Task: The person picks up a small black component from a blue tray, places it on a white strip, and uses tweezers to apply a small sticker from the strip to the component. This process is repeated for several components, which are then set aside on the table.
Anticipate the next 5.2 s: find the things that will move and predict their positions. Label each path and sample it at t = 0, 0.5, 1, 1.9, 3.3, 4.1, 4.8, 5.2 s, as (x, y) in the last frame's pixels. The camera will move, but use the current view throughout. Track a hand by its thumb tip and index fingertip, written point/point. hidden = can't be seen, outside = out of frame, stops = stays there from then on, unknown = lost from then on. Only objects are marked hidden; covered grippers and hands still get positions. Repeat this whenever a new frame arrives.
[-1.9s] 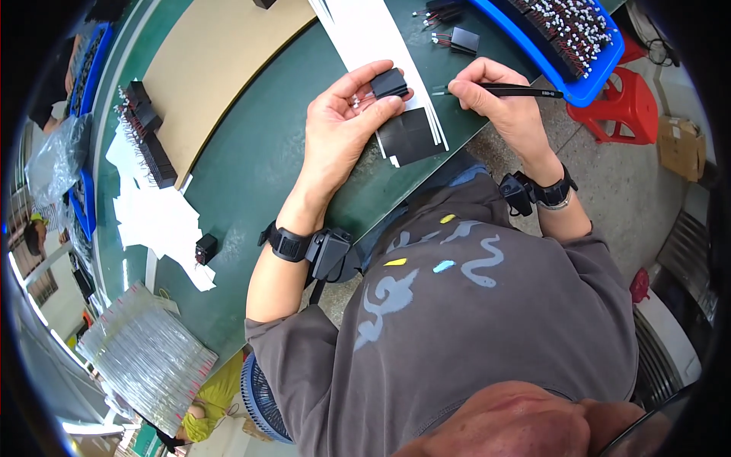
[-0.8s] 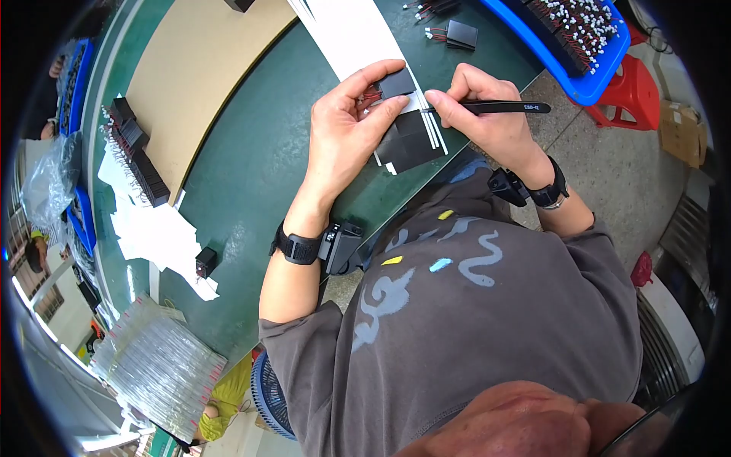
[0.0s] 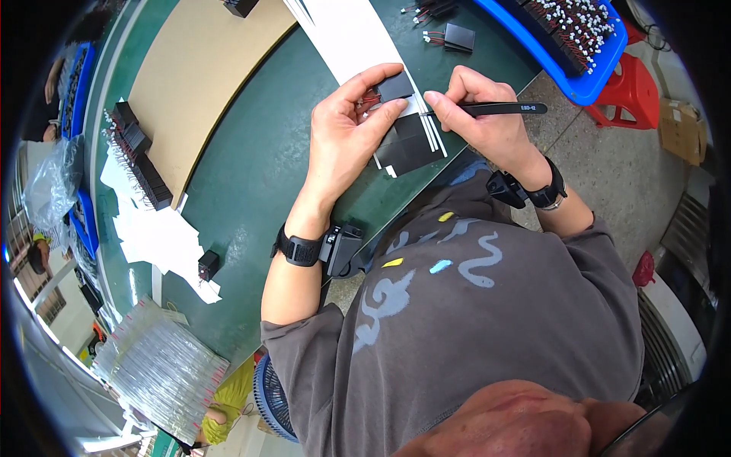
black tweezers: (489, 109) (489, 114) (503, 70) (499, 66) (488, 59) (476, 129) (505, 98) (472, 107)
small black wired component: (394, 88) (394, 87) (398, 90) (395, 90) (396, 89) (393, 88) (436, 66) (435, 66)
black rectangular sticker: (408, 123) (408, 125) (408, 80) (408, 90) (398, 89) (393, 89) hidden hidden
right hand: (431, 99)/(455, 111) (432, 105)/(453, 115) (460, 50)/(472, 74) (453, 57)/(470, 78) (432, 55)/(452, 72) (431, 94)/(432, 83) (462, 65)/(475, 60) (456, 84)/(458, 80)

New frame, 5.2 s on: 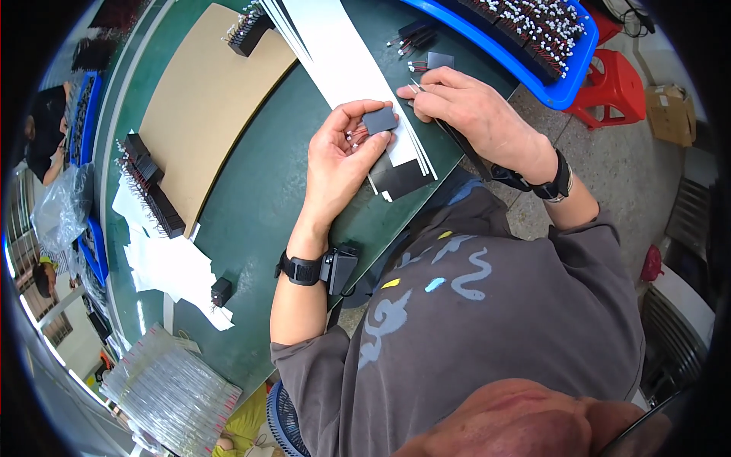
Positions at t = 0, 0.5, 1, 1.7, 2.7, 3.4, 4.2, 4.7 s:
black tweezers: (455, 133) (474, 106) (505, 120) (446, 141) (445, 135) (461, 88) stops
small black wired component: (418, 98) (437, 63) (441, 59) stops
black rectangular sticker: (408, 169) (408, 169) (408, 169) (408, 169) (408, 169) (382, 118) stops
left hand: (389, 137)/(383, 105) (391, 135)/(387, 103) (378, 130)/(373, 98) (382, 131)/(378, 103) (384, 130)/(381, 102) (385, 136)/(381, 97) (383, 136)/(373, 91) (384, 136)/(373, 92)
right hand: (439, 112)/(439, 109) (460, 74)/(460, 77) (454, 119)/(445, 113) (392, 146)/(413, 148) (395, 143)/(413, 148) (415, 82)/(429, 97) stops

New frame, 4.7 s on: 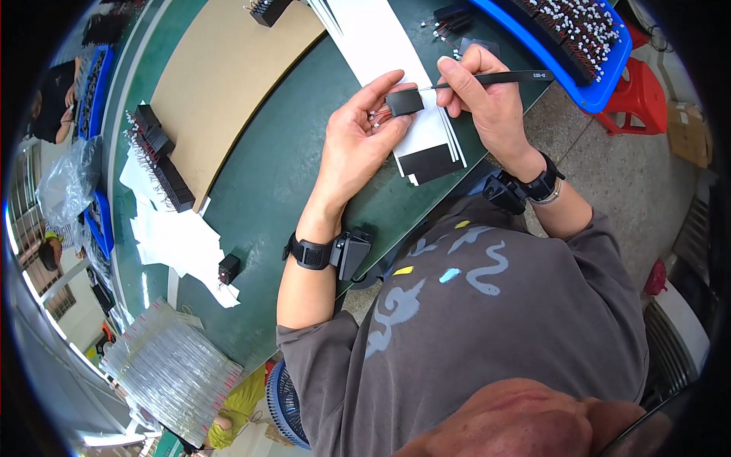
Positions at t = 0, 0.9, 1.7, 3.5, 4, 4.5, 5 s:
black tweezers: (489, 79) (487, 80) (471, 118) (505, 136) (501, 161) (498, 139) (513, 106)
small black wired component: (403, 103) (403, 103) (397, 100) (462, 47) stops
small black wired component: hidden hidden (410, 114) hidden (425, 117) (423, 117) (415, 117)
black rectangular sticker: (431, 154) (431, 154) (431, 154) (431, 154) (431, 154) (428, 150) (434, 119)
left hand: (409, 119)/(400, 74) (407, 118)/(403, 79) (405, 114)/(406, 93) unknown
right hand: (442, 69)/(455, 87) (435, 71)/(448, 89) (424, 98)/(423, 83) (452, 126)/(475, 136) (455, 152)/(476, 158) (450, 133)/(471, 139) (473, 98)/(491, 113)

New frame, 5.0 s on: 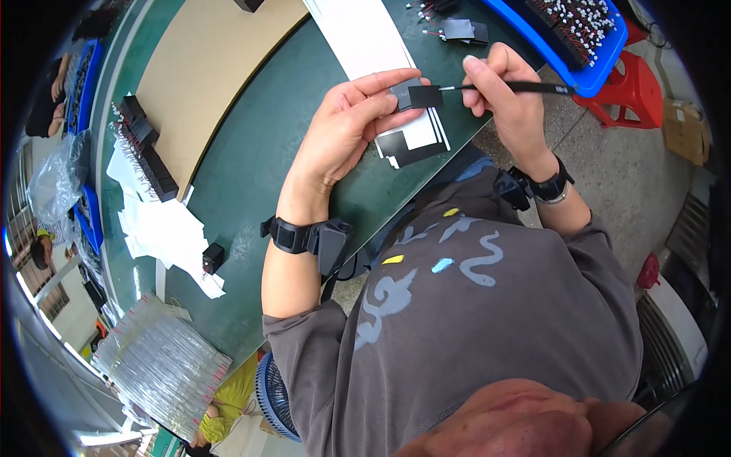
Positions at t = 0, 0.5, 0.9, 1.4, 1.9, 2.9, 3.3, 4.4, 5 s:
black tweezers: (511, 87) (494, 62) (494, 65) (491, 66) (491, 65) (490, 66) (517, 78) (564, 105) (468, 125)
small black wired component: (405, 96) (408, 93) (410, 94) (409, 95) (409, 95) (410, 97) (456, 23) stops
small black wired component: hidden hidden hidden hidden hidden hidden (414, 102) (397, 83) (401, 91)
black rectangular sticker: (425, 97) (412, 92) (411, 94) (411, 94) (410, 94) (410, 97) hidden hidden hidden
left hand: (398, 94)/(416, 73) (392, 103)/(418, 76) (394, 102)/(418, 76) (393, 104)/(418, 77) (393, 102)/(417, 76) (397, 102)/(420, 77) (411, 98)/(419, 80) (389, 85)/(400, 68) (395, 86)/(409, 70)
right hand: (467, 77)/(487, 94) (447, 51)/(465, 69) (443, 57)/(462, 72) (442, 58)/(459, 73) (444, 56)/(461, 71) (437, 61)/(455, 75) (478, 71)/(485, 74) (488, 89)/(491, 76) (423, 119)/(445, 124)

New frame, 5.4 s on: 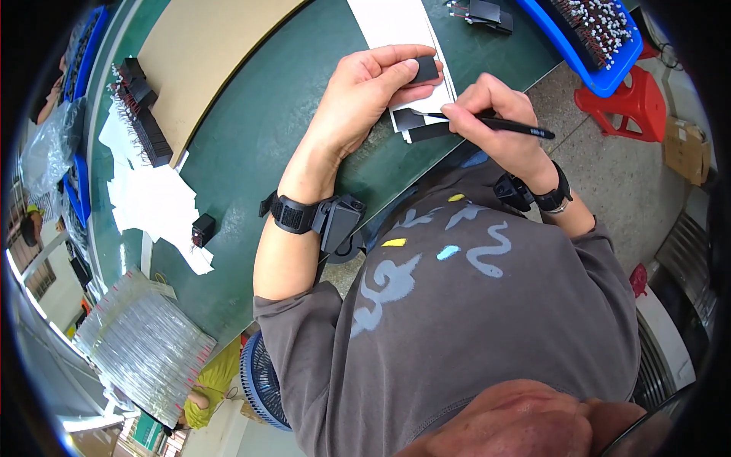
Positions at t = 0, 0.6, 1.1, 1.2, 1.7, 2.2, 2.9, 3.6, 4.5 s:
black tweezers: (491, 122) (493, 129) (518, 69) (515, 69) (511, 65) (509, 66) (540, 76) (516, 61) (519, 66)
small black wired component: (423, 70) (421, 69) (418, 73) (417, 75) (416, 74) (417, 74) (415, 89) (461, 15) hidden
small black wired component: (505, 22) (505, 22) (505, 22) (505, 22) (505, 22) (505, 22) (505, 22) (489, 28) hidden
black rectangular sticker: (409, 119) (411, 119) (425, 72) (423, 73) (419, 72) (418, 73) hidden hidden hidden
left hand: (418, 63)/(432, 52) (417, 62)/(430, 51) (401, 73)/(427, 56) (401, 74)/(427, 57) (402, 73)/(426, 56) (401, 76)/(427, 57) (415, 76)/(426, 76) (473, 15)/(471, 10) (435, 10)/outside
right hand: (447, 110)/(469, 119) (450, 115)/(469, 123) (485, 45)/(498, 63) (480, 47)/(495, 64) (471, 47)/(483, 63) (469, 50)/(483, 64) (511, 57)/(506, 64) (496, 47)/(506, 35) (501, 50)/(504, 46)

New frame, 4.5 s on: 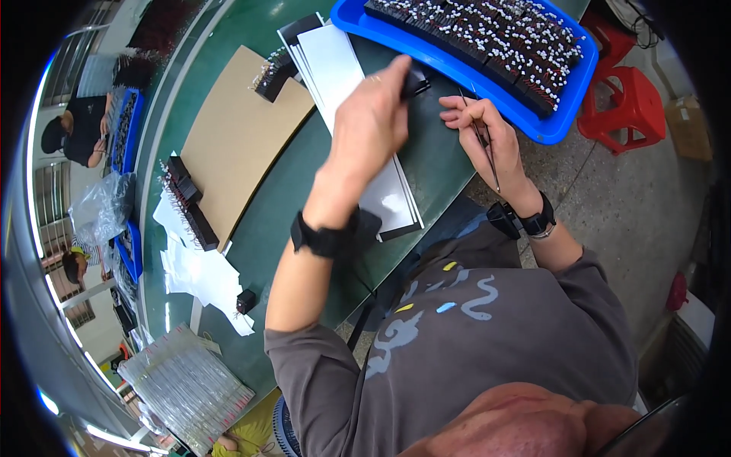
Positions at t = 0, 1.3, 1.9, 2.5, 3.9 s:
black tweezers: (481, 135) (431, 150) (420, 145) (421, 134) (350, 140)
small black wired component: hidden (393, 141) (385, 138) (389, 117) (396, 115)
bunch of black wired components: (412, 82) (313, 160) (313, 160) (313, 160) (314, 152)
left hand: (401, 105)/(403, 53) (317, 198)/(291, 151) (307, 190)/(280, 156) (315, 178)/(287, 142) (316, 160)/(282, 134)
right hand: (463, 124)/(463, 121) (413, 152)/(411, 143) (402, 146)/(401, 135) (389, 128)/(394, 115) (329, 157)/(328, 135)

